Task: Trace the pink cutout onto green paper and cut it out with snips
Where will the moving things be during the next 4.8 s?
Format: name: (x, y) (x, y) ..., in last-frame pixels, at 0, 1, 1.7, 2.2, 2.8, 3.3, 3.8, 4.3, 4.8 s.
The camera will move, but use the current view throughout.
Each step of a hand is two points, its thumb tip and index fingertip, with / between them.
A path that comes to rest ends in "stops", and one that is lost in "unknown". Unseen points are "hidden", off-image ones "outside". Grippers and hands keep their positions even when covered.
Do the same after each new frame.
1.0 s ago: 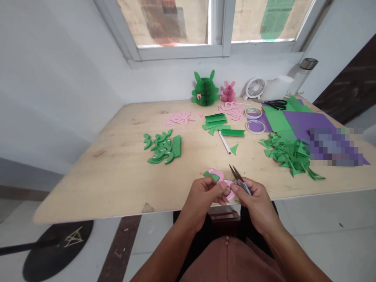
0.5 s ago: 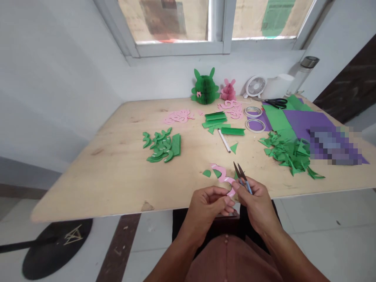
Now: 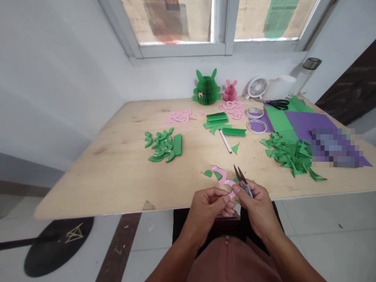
blue-handled snips: (243, 181) (244, 184) (245, 186) (239, 181) (239, 184) (240, 184) (239, 184) (238, 184) (235, 183)
pink cutout with green paper backing: (225, 181) (225, 182) (224, 187) (231, 196) (230, 198) stops
left hand: (235, 196)/(232, 199) (233, 197)/(232, 201) (226, 185)/(225, 192) (234, 194)/(230, 204) (227, 183)/(227, 188) (227, 183)/(227, 187) (226, 183)/(227, 187) (226, 183)/(226, 189) (225, 183)/(225, 191)

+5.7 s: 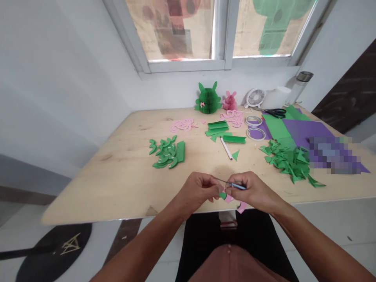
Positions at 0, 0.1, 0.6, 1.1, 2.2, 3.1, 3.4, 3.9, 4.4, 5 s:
blue-handled snips: (231, 184) (238, 175) (241, 184) (237, 177) (234, 176) (229, 182) stops
pink cutout with green paper backing: (231, 198) (231, 193) (225, 172) (227, 175) (225, 179) (217, 161) (219, 161) stops
left hand: (225, 189)/(225, 193) (222, 185)/(222, 191) (215, 176)/(214, 178) (219, 180)/(218, 183) (223, 182)/(222, 189) (217, 166)/(218, 170) (219, 166)/(219, 169) stops
right hand: (225, 191)/(228, 196) (232, 180)/(232, 183) (230, 186)/(228, 183) (226, 178)/(226, 185) (227, 180)/(235, 189) (233, 182)/(226, 194) (232, 182)/(225, 195) (232, 180)/(225, 194) stops

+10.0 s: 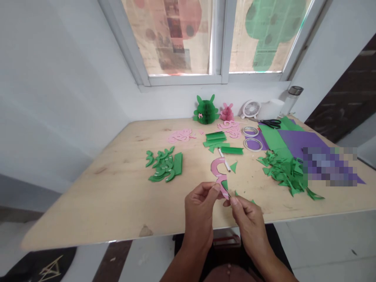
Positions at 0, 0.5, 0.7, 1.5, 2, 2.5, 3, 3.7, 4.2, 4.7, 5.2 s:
blue-handled snips: (230, 197) (231, 197) (230, 197) (242, 186) (240, 185) (240, 187) (236, 187) (230, 201) (229, 199) stops
pink cutout with green paper backing: (220, 177) (219, 177) (219, 177) (224, 187) (226, 189) (225, 187) (222, 187) (221, 184) (221, 182) stops
left hand: (221, 185)/(221, 190) (220, 185)/(221, 190) (220, 185)/(221, 190) (223, 192)/(223, 199) (226, 198)/(225, 198) (225, 195)/(223, 200) (220, 193)/(220, 198) (219, 189)/(217, 194) (219, 187)/(217, 193) stops
right hand: (231, 198)/(223, 209) (231, 198)/(223, 209) (230, 198)/(223, 208) (232, 189)/(230, 193) (228, 187)/(228, 194) (228, 189)/(229, 196) (230, 190)/(228, 194) (231, 202)/(226, 213) (231, 199)/(226, 213) stops

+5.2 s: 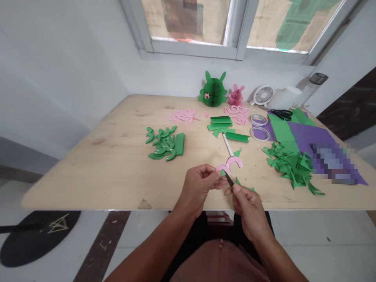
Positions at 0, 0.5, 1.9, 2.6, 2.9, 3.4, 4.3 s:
pink cutout with green paper backing: (227, 166) (228, 166) (228, 168) (228, 169) (229, 169) (230, 170) (230, 178)
left hand: (225, 171)/(222, 177) (225, 171)/(222, 177) (225, 174)/(220, 178) (225, 174)/(219, 179) (226, 174)/(219, 179) (227, 175)/(219, 179) (227, 180)/(219, 183)

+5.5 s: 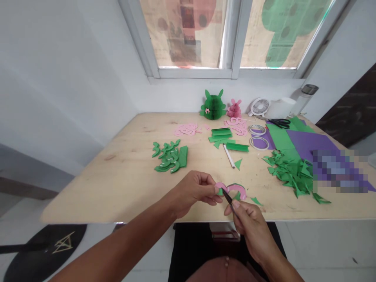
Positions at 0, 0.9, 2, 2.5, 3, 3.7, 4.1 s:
blue-handled snips: (231, 202) (233, 203) (230, 203) (230, 203) (230, 202) (240, 198) (242, 195)
left hand: (225, 190)/(218, 193) (222, 194)/(217, 195) (220, 196)/(215, 197) (220, 196)/(216, 197) (221, 197)/(215, 197) (227, 192)/(222, 196) (229, 193)/(225, 197)
right hand: (234, 200)/(226, 216) (233, 201)/(227, 218) (230, 204)/(228, 220) (230, 204)/(227, 220) (230, 204)/(228, 221) (228, 198)/(225, 199) (231, 194)/(229, 202)

